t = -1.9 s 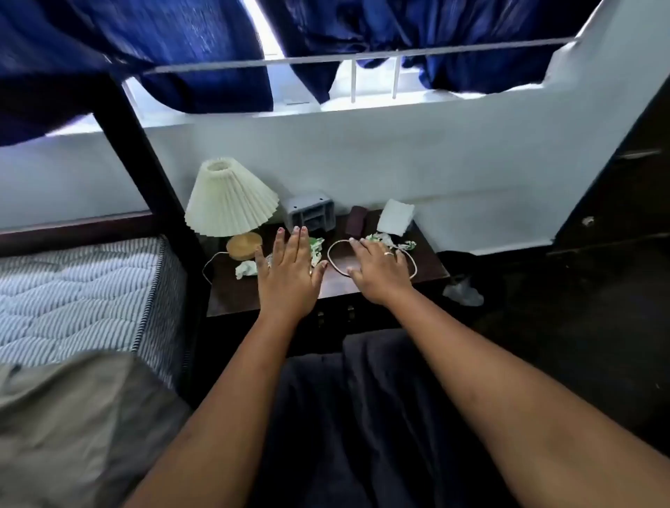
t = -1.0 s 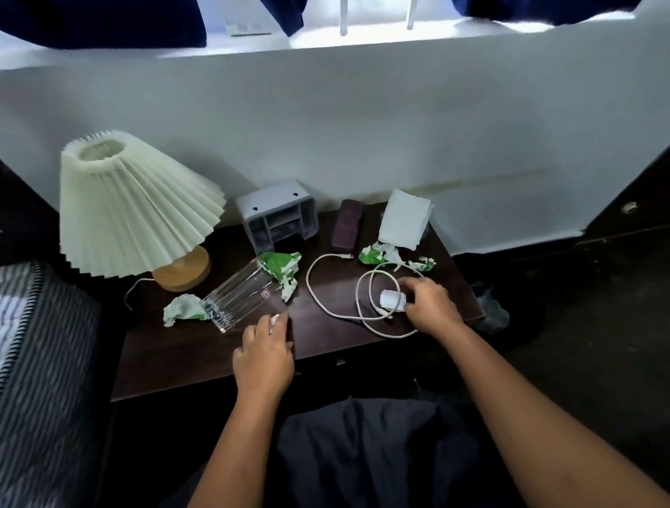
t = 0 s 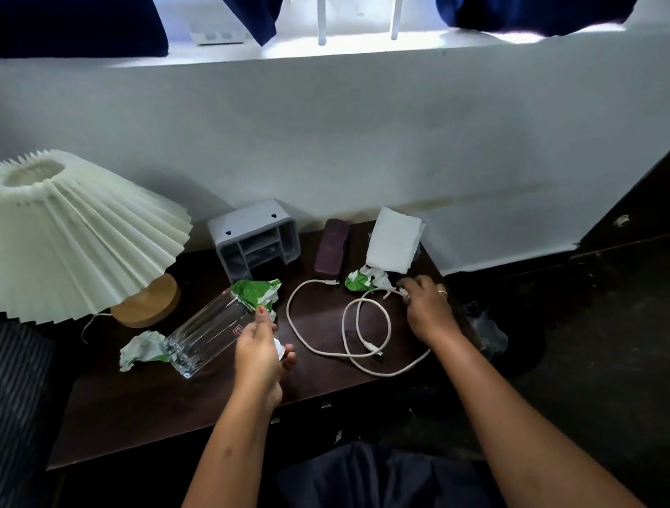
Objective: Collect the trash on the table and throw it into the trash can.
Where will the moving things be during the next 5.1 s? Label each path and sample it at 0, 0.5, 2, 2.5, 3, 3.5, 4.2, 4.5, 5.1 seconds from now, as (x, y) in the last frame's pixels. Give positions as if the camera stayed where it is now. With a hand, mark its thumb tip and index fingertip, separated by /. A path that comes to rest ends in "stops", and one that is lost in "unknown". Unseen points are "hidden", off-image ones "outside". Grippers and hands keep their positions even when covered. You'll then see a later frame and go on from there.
green and white crumpled wrapper: (367, 280) (358, 279) (364, 266) (309, 290) (240, 308) (218, 307) (244, 329) (274, 337) (457, 318)
large green and white crumpled wrapper: (258, 294) (257, 295) (271, 300) (280, 324) (118, 378) (161, 364) (230, 341) hidden hidden
left hand: (263, 307)/(278, 328) (276, 344)/(271, 305) (276, 328)/(285, 297) (262, 321)/(244, 330) (81, 367)/(51, 373) (164, 356)/(146, 333) (193, 315)/(172, 334) (256, 325)/(259, 295) (426, 283)/(444, 275)
right hand: (412, 298)/(402, 284) (390, 289)/(369, 269) (367, 272)/(360, 256) (302, 271)/(318, 278) (242, 308)/(226, 298) (219, 288)/(214, 295) (274, 271)/(241, 302) (300, 291)/(269, 307) (432, 265)/(416, 285)

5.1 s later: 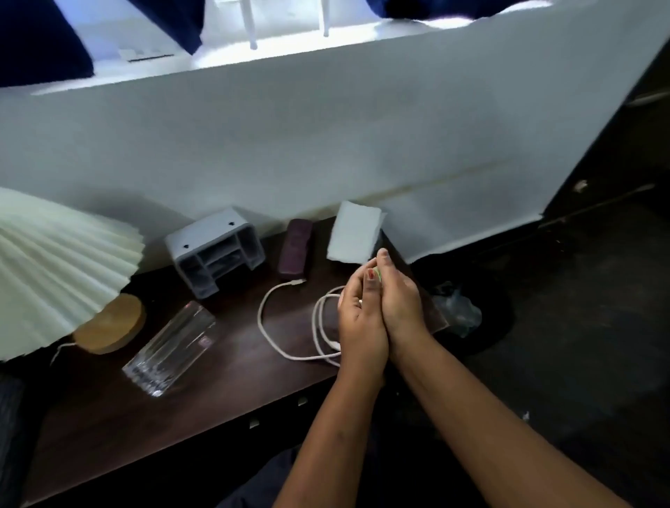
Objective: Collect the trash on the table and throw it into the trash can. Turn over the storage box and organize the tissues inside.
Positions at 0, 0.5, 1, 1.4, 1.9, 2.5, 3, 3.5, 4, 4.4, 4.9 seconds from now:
green and white crumpled wrapper: (406, 301) (505, 277) (477, 288) (477, 294) (477, 305) hidden hidden hidden hidden hidden hidden
gray plastic storage box: (216, 250) (216, 250) (216, 250) (216, 250) (216, 250) (216, 250) (232, 246) (233, 244) (222, 248) (213, 246) (201, 241)
left hand: (371, 272)/(388, 263) (482, 276)/(491, 265) (462, 292)/(454, 279) (462, 284)/(462, 283) (271, 250)/(263, 237) (182, 274)/(156, 262) (185, 268)/(172, 236) (216, 265)/(191, 234) (210, 264)/(200, 249) (207, 267)/(212, 269) (199, 269)/(213, 261)
right hand: (377, 253)/(362, 276) (522, 257)/(490, 262) (478, 306)/(500, 291) (475, 288)/(482, 281) (364, 245)/(366, 223) (249, 257)/(261, 229) (267, 252)/(259, 222) (263, 257)/(267, 220) (263, 250)/(265, 234) (280, 248)/(273, 236) (278, 260)/(273, 238)

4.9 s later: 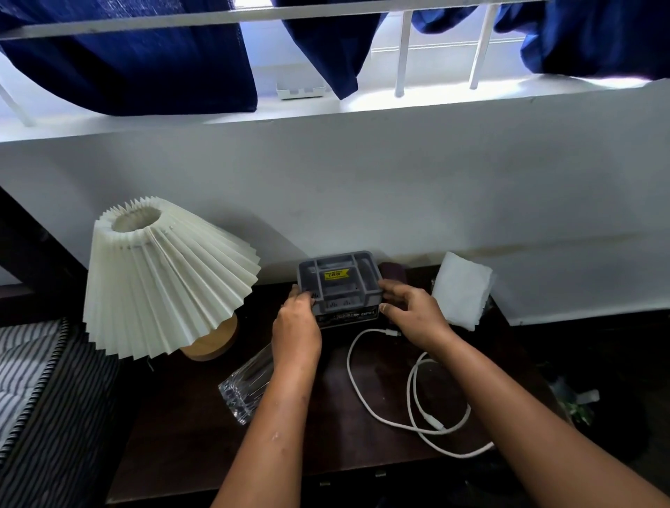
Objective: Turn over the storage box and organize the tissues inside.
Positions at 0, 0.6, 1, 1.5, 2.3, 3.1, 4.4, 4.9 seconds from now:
gray plastic storage box: (340, 287) (309, 280) stops
stack of white tissues: (462, 289) (462, 289) (463, 282) (402, 273) (346, 295) (359, 291) (349, 301) (350, 285)
left hand: (305, 301)/(317, 295) (301, 294)/(300, 277) (324, 294)/(332, 273) (380, 295)/(366, 257) (334, 281)/(310, 273) (339, 262)/(351, 274) (337, 314)/(315, 279) (360, 323)/(338, 264)
right hand: (382, 307)/(378, 282) (410, 302)/(392, 271) (450, 324)/(429, 291) (428, 256)/(403, 242) (342, 286)/(339, 270) (345, 297)/(340, 283) (362, 318)/(356, 261) (369, 314)/(352, 264)

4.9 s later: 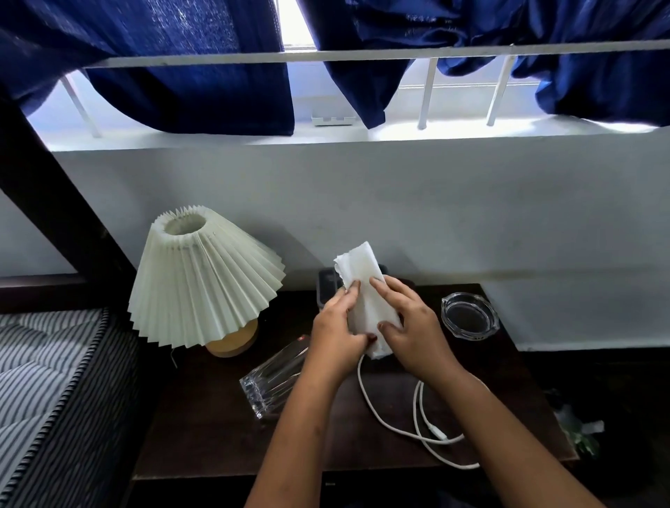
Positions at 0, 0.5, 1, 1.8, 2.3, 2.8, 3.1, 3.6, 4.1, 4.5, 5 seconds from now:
stack of white tissues: (366, 296) (378, 319) (377, 329) (372, 309) (376, 291) (385, 271) (361, 250) (356, 236) (347, 248) (346, 257) (354, 245)
left hand: (374, 332)/(357, 277) (382, 326)/(352, 271) (369, 321)/(376, 315) (366, 313)/(372, 294) (349, 286)/(390, 290) (350, 297)/(353, 281) (342, 301)/(339, 277) (342, 301)/(330, 263) (341, 298)/(328, 257) (357, 279)/(341, 253) (343, 277)/(343, 263)
right hand: (383, 325)/(370, 278) (400, 330)/(375, 283) (390, 335)/(374, 304) (391, 318)/(381, 279) (363, 312)/(370, 300) (383, 259)/(386, 251) (369, 254)/(378, 237) (362, 241)/(390, 203) (352, 260)/(353, 237) (355, 270)/(350, 270) (353, 273)/(355, 259)

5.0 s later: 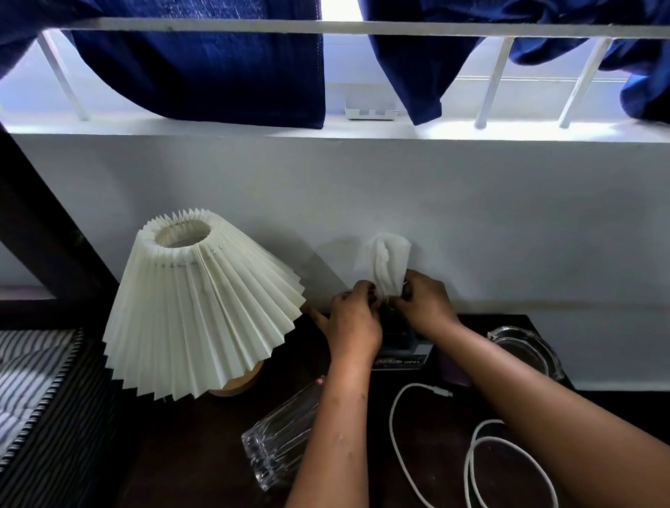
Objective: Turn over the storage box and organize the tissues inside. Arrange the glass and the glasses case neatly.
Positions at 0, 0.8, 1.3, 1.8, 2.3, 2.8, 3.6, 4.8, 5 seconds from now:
stack of white tissues: (388, 265) (385, 263) (393, 270) (377, 271) (381, 274) (377, 278) stops
clear drinking glass: (282, 437) (282, 437) (282, 437) (282, 437) (282, 437) (305, 427) (338, 412) (542, 331) (544, 338)
left hand: (372, 303)/(372, 285) (377, 317)/(393, 280) (368, 302)/(371, 276) (385, 314)/(377, 292) (388, 315)/(369, 297) (390, 323)/(377, 293) (341, 437)/(303, 402) (508, 393)/(502, 344) (509, 398)/(509, 351)
right hand: (384, 298)/(386, 280) (407, 295)/(386, 288) (423, 297)/(397, 295) (423, 290)/(394, 288) (416, 312)/(386, 298) (459, 340)/(416, 304) (343, 428)/(349, 399) (507, 340)/(556, 313) (511, 348)/(558, 323)

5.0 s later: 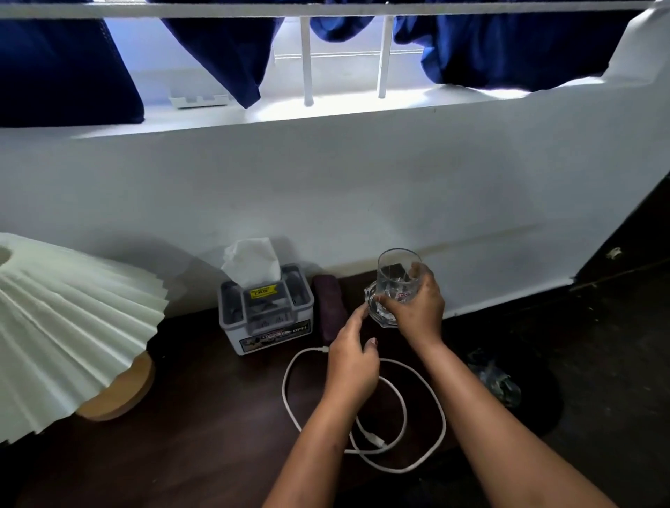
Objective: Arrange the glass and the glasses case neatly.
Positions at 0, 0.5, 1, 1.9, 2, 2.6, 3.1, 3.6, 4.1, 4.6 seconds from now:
gray plastic storage box: (267, 311) (267, 311) (267, 311) (267, 311) (267, 311) (267, 311) (267, 311) (267, 311) (262, 310) (246, 313)
maroon glasses case: (330, 306) (330, 306) (323, 299) (331, 325) (306, 333) (190, 389) (181, 362) (178, 350) (179, 351) (170, 349)
left hand: (372, 339)/(370, 300) (354, 340)/(347, 305) (328, 349)/(329, 313) (339, 342)/(344, 334) (314, 351)/(318, 333) (197, 411)/(191, 394) (186, 381)/(179, 375) (182, 380)/(174, 361) (203, 383)/(194, 344) (194, 385)/(186, 344)
right hand: (376, 297)/(409, 267) (374, 290)/(426, 258) (325, 336)/(324, 306) (345, 349)/(340, 352) (313, 366)/(321, 338) (201, 439)/(220, 388) (197, 409)/(196, 372) (194, 393)/(190, 360) (278, 331)/(278, 297) (274, 322)/(259, 301)

